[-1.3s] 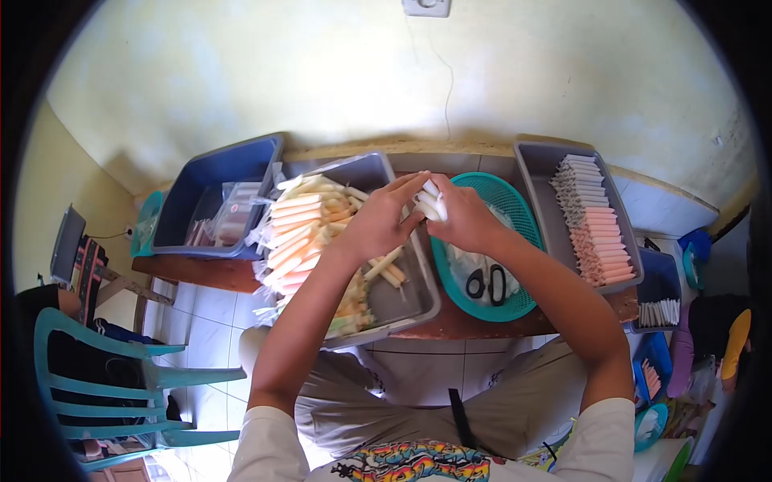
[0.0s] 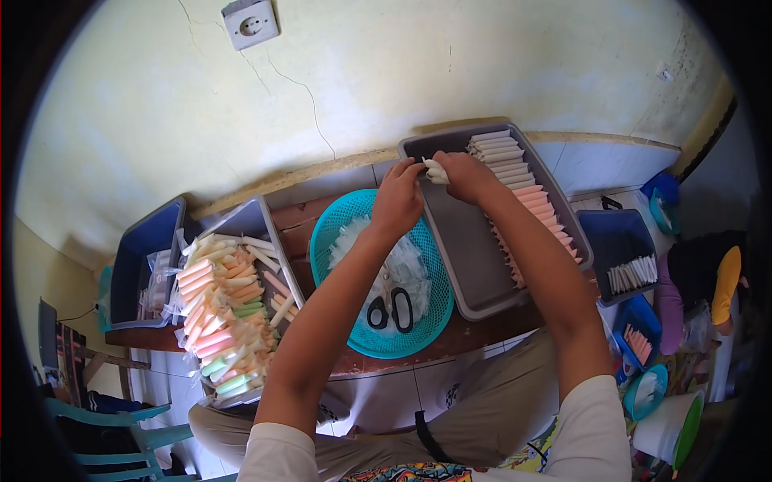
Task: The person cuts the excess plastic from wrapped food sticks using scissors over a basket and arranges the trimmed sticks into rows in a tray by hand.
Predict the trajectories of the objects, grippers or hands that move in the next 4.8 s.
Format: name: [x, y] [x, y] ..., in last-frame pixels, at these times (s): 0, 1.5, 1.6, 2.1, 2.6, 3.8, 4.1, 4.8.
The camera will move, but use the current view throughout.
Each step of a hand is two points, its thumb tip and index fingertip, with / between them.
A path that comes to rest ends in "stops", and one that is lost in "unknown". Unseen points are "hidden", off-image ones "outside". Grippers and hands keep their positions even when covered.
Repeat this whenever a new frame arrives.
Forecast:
bunch of white wrapped sticks: [435, 172] [444, 192] [441, 192] [437, 190] [430, 182] [434, 185] [438, 184] [440, 186]
left hand: [420, 179]/[421, 159] [433, 178]/[425, 157] [431, 179]/[423, 155] [427, 180]/[416, 142] [430, 179]/[417, 145] [429, 179]/[414, 150] [428, 176]/[412, 150] [351, 235]/[347, 219]
right hand: [445, 180]/[438, 163] [450, 190]/[447, 181] [449, 190]/[449, 188] [447, 192]/[447, 194] [439, 187]/[440, 189] [443, 174]/[441, 174] [448, 166]/[441, 163] [389, 232]/[386, 203]

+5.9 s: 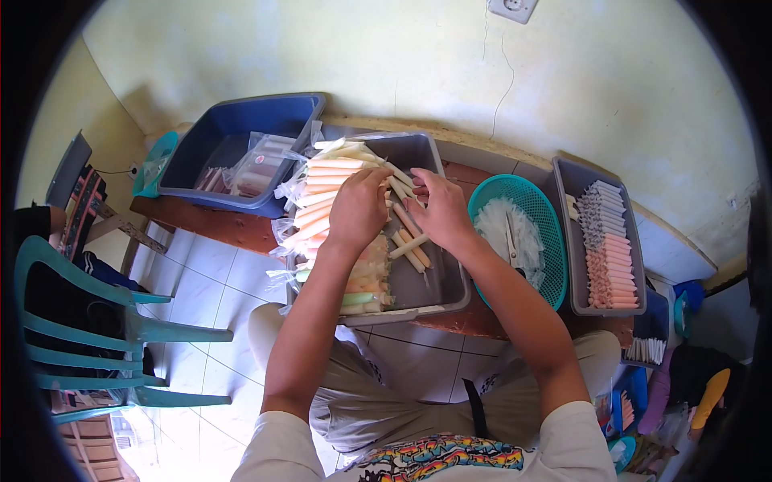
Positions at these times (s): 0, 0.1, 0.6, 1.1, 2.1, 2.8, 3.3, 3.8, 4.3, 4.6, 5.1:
bunch of white wrapped sticks: [401, 183] [401, 183] [399, 185] [391, 175] [397, 162] [470, 180] [561, 205] stops
left hand: [382, 187]/[389, 172] [381, 187]/[389, 173] [378, 181]/[390, 167] [370, 168]/[384, 152] [372, 162]/[383, 145] [444, 180]/[471, 154] [553, 200]/[574, 184] [564, 197]/[572, 183] stops
right hand: [404, 201]/[412, 173] [403, 199]/[409, 171] [405, 201]/[408, 175] [393, 189]/[402, 165] [391, 181]/[405, 167] [477, 198]/[482, 174] [570, 219]/[573, 203] [570, 199]/[569, 194] [563, 203]/[560, 193] [558, 208]/[558, 192] [569, 197]/[565, 195]

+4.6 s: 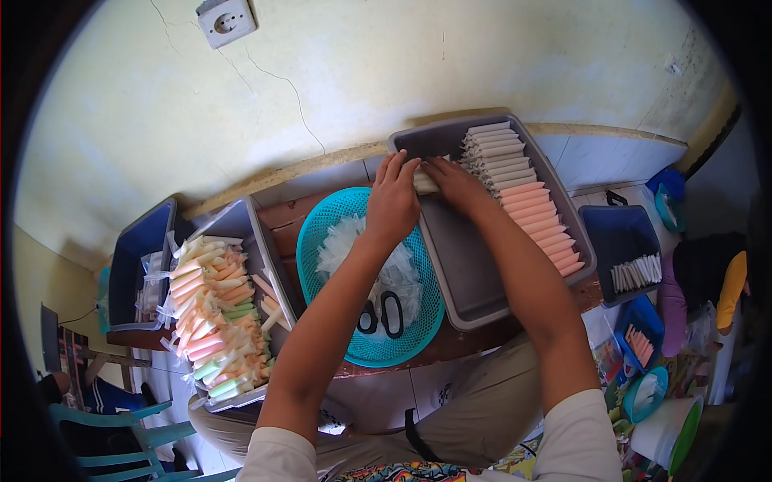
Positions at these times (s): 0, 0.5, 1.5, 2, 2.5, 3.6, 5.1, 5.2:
left hand: [408, 178]/[416, 158] [409, 180]/[415, 156] [408, 175]/[414, 151] [408, 169]/[410, 147] [371, 181]/[367, 153] [182, 283]/[181, 267] [200, 274]/[201, 264] [200, 274]/[201, 264]
right hand: [432, 186]/[423, 169] [432, 171]/[428, 170] [419, 189]/[422, 163] [429, 181]/[424, 157] [418, 187]/[411, 142] [213, 297]/[187, 266] [265, 283]/[270, 279] [267, 284]/[272, 279]

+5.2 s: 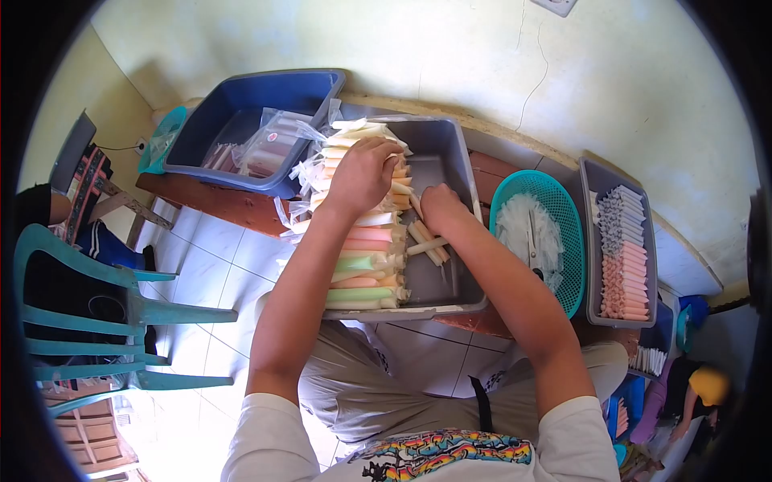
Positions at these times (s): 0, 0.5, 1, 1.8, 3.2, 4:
cream wrapped stick: [426, 246] [426, 246] [415, 244] [416, 223] [581, 197] [581, 200]
left hand: [394, 158]/[398, 150] [395, 162]/[394, 151] [401, 172]/[396, 165] [415, 154]/[410, 150] [592, 189]/[597, 176] [590, 192]/[594, 177]
right hand: [429, 207]/[430, 206] [427, 216]/[425, 201] [430, 250]/[424, 239] [427, 232]/[424, 218] [589, 189]/[587, 186] [578, 204]/[579, 190]

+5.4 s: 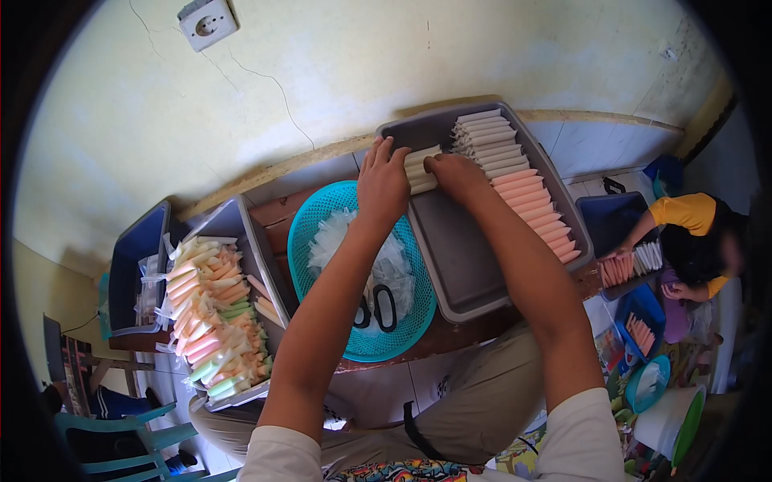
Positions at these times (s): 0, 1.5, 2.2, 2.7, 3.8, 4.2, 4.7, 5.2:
white wrapped stick with plastic tail: hidden hidden hidden hidden [170, 259] [170, 258] [157, 259] [226, 260]
left hand: [396, 173]/[405, 147] [398, 164]/[402, 147] [363, 212]/[356, 189] [224, 283]/[216, 263] [169, 269]/[172, 267] [168, 270]/[169, 267] [157, 270]/[153, 263] [224, 260]/[211, 250]
right hand: [436, 170]/[431, 167] [430, 179]/[429, 166] [401, 210]/[394, 181] [266, 289]/[251, 266] [178, 254]/[177, 250] [175, 249]/[174, 244] [168, 259]/[163, 248] [252, 289]/[240, 267]

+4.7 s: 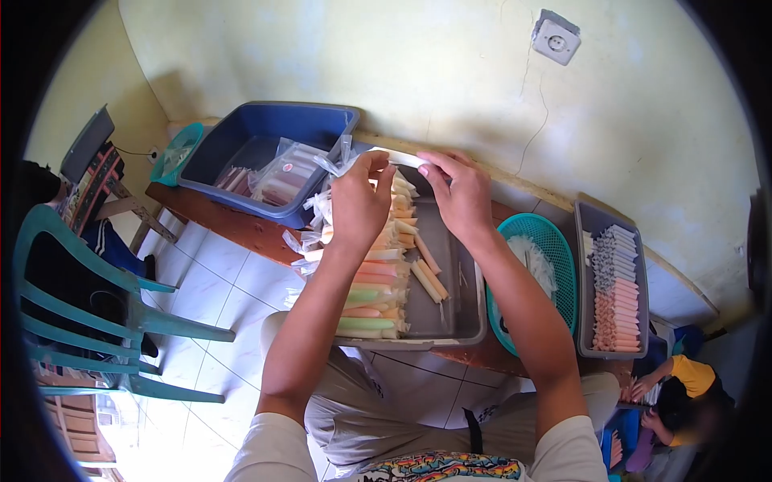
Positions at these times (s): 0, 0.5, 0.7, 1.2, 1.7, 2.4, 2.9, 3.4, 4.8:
white wrapped stick with plastic tail: [402, 158] [498, 220] [521, 239] [529, 269] [523, 272] [520, 269] [521, 268] [517, 265] [513, 263]
black-handled scissors: [521, 309] [521, 309] [521, 309] [521, 309] [521, 309] [521, 309] [521, 309] [522, 297] [539, 305]
left hand: [390, 167]/[384, 156] [499, 219]/[485, 201] [519, 243]/[515, 219] [524, 275]/[541, 257] [514, 284]/[533, 264] [508, 279]/[526, 262] [510, 279]/[522, 262] [507, 276]/[517, 259] [500, 270]/[511, 256]
right hand: [424, 170]/[423, 156] [499, 257]/[511, 234] [524, 269]/[529, 255] [551, 261]/[545, 254] [551, 263]/[544, 261] [560, 260]/[549, 258] [529, 299]/[537, 283] [507, 317]/[532, 289] [521, 335]/[541, 286]

